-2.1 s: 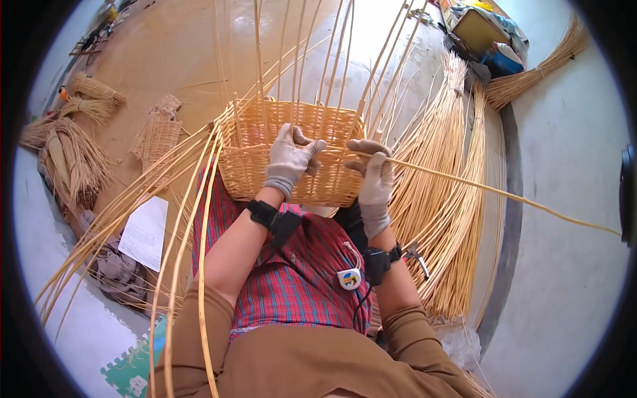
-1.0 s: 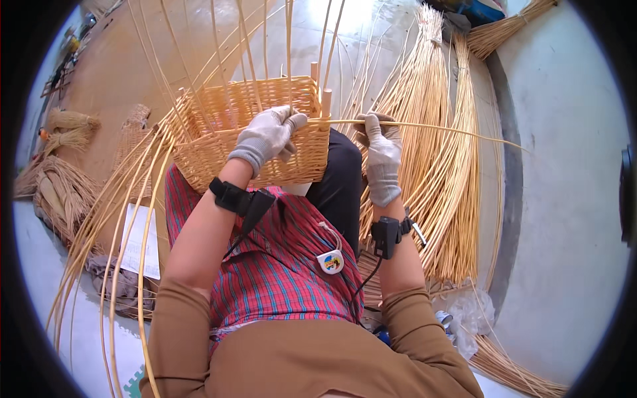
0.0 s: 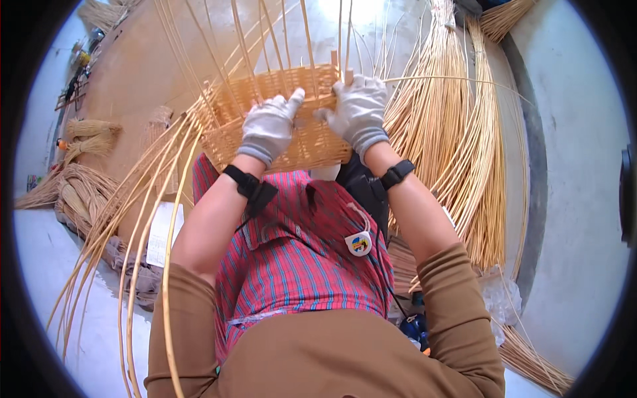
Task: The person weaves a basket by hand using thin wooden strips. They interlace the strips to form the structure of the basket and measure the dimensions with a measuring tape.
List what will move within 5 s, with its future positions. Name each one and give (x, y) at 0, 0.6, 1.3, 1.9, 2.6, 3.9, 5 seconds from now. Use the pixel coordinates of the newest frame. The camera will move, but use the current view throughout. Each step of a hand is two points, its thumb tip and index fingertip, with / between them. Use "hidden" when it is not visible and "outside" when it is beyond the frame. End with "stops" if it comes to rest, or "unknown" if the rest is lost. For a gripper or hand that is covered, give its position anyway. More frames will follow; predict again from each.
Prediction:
woven wicker basket: (274, 119) (270, 122) (269, 123) (272, 122) (277, 117) (260, 111) (276, 113)
long willow weaving strip: (428, 78) (416, 63) (403, 66) hidden hidden hidden hidden
long willow weaving strip: hidden hidden hidden hidden hidden (323, 76) (190, 35)
left hand: (293, 120)/(297, 93) (310, 107)/(302, 86) (311, 112)/(299, 98) (299, 118)/(299, 95) (186, 164)/(184, 159) (213, 143)/(201, 131) (226, 126)/(221, 119)
right hand: (318, 111)/(340, 89) (328, 105)/(325, 80) (328, 106)/(331, 95) (330, 117)/(326, 89) (328, 142)/(325, 105) (290, 100)/(287, 91) (196, 66)/(204, 15)

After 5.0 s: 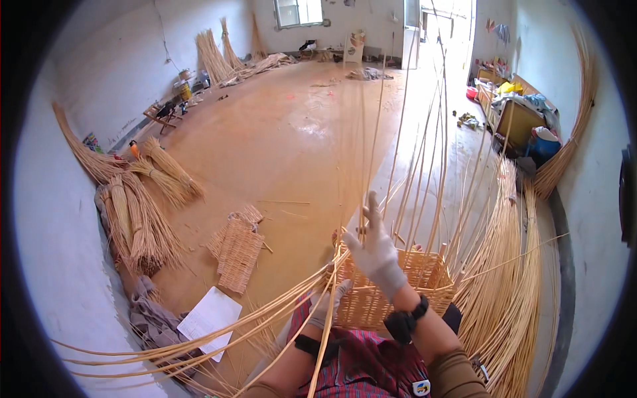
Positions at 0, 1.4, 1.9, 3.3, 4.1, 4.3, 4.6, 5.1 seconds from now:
woven wicker basket: (390, 287) (389, 290) (401, 300) (394, 293) stops
long willow weaving strip: (362, 204) (450, 237) (499, 298) hidden hidden hidden hidden hidden
long willow weaving strip: hidden hidden hidden (299, 359) (302, 360) (398, 261) (470, 275) (428, 233)
left hand: (351, 286)/(343, 275) (379, 284)/(375, 287) (399, 273)/(389, 262) (322, 301)/(318, 296) (323, 315)/(313, 287) (289, 310)/(298, 302) (350, 310)/(347, 299) (363, 280)/(357, 283)
right hand: (357, 234)/(381, 194) (418, 262)/(432, 238) (460, 291)/(462, 287) (318, 357)/(309, 346) (316, 370)/(295, 360) (401, 277)/(406, 260) (428, 280)/(432, 276) (408, 266)/(412, 248)

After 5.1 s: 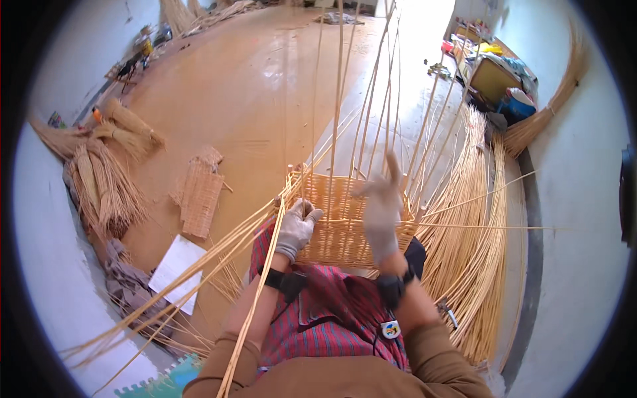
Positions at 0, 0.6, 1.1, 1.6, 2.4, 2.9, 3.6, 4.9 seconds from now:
long willow weaving strip: (383, 159) (448, 233) (448, 206) (479, 228) hidden hidden hidden hidden
left hand: (317, 210)/(311, 213) (333, 206)/(325, 197) (359, 213)/(351, 221) (386, 200)/(377, 190) (406, 237)/(413, 205) (410, 233)/(411, 206) (446, 192)/(448, 159) (252, 257)/(253, 245)
right hand: (362, 192)/(365, 171) (417, 223)/(422, 219) (415, 205)/(429, 188) (451, 223)/(451, 219) (459, 197)/(458, 191) (405, 242)/(413, 218) (407, 209)/(413, 212) (247, 325)/(229, 305)

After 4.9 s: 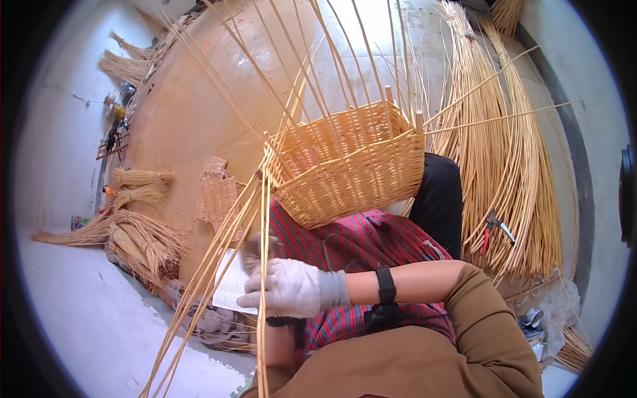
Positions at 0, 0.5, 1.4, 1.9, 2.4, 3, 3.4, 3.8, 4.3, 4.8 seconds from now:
woven wicker basket: (346, 167) (346, 167) (331, 163) (331, 162) (341, 166) (342, 164) (344, 163) (341, 162) (338, 167) (345, 163)
long willow weaving strip: (263, 289) (273, 297) (407, 135) (425, 139) (246, 91) (426, 137) (289, 80) (438, 112) (379, 72) (443, 140)
left hand: (261, 244)/(261, 231) (285, 243)/(255, 210) (294, 189)/(261, 164) (302, 183)/(272, 165) (293, 179)/(280, 175) (291, 203)/(290, 197) (330, 162)/(332, 169) (328, 151)/(314, 147) (375, 147)/(374, 150) (365, 175)/(355, 157)
right hand: (264, 314)/(238, 301) (290, 334)/(281, 315) (372, 149)/(369, 144) (365, 145)/(363, 141) (255, 113)/(252, 91) (398, 149)/(400, 145) (327, 108)/(319, 79) (407, 138)/(399, 133) (396, 99)/(396, 78) (383, 161)/(374, 154)

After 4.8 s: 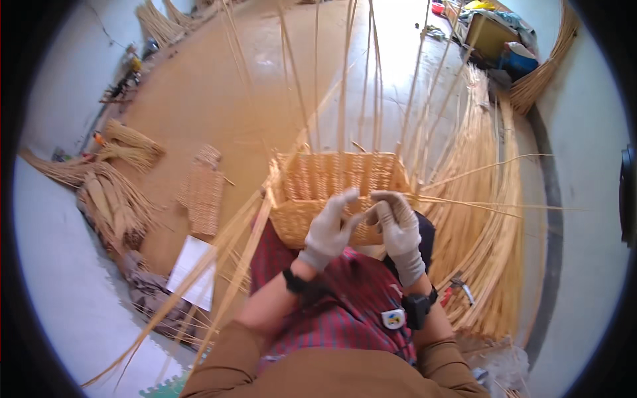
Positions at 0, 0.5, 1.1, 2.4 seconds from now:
woven wicker basket: (338, 197) (348, 199) (350, 197) (352, 193)
left hand: (353, 213)/(349, 195) (282, 232)/(264, 208) (282, 229)/(268, 212) (284, 226)/(268, 219)
right hand: (375, 206)/(368, 198) (268, 155)/(304, 151) (268, 152)/(297, 149) (264, 165)/(290, 134)

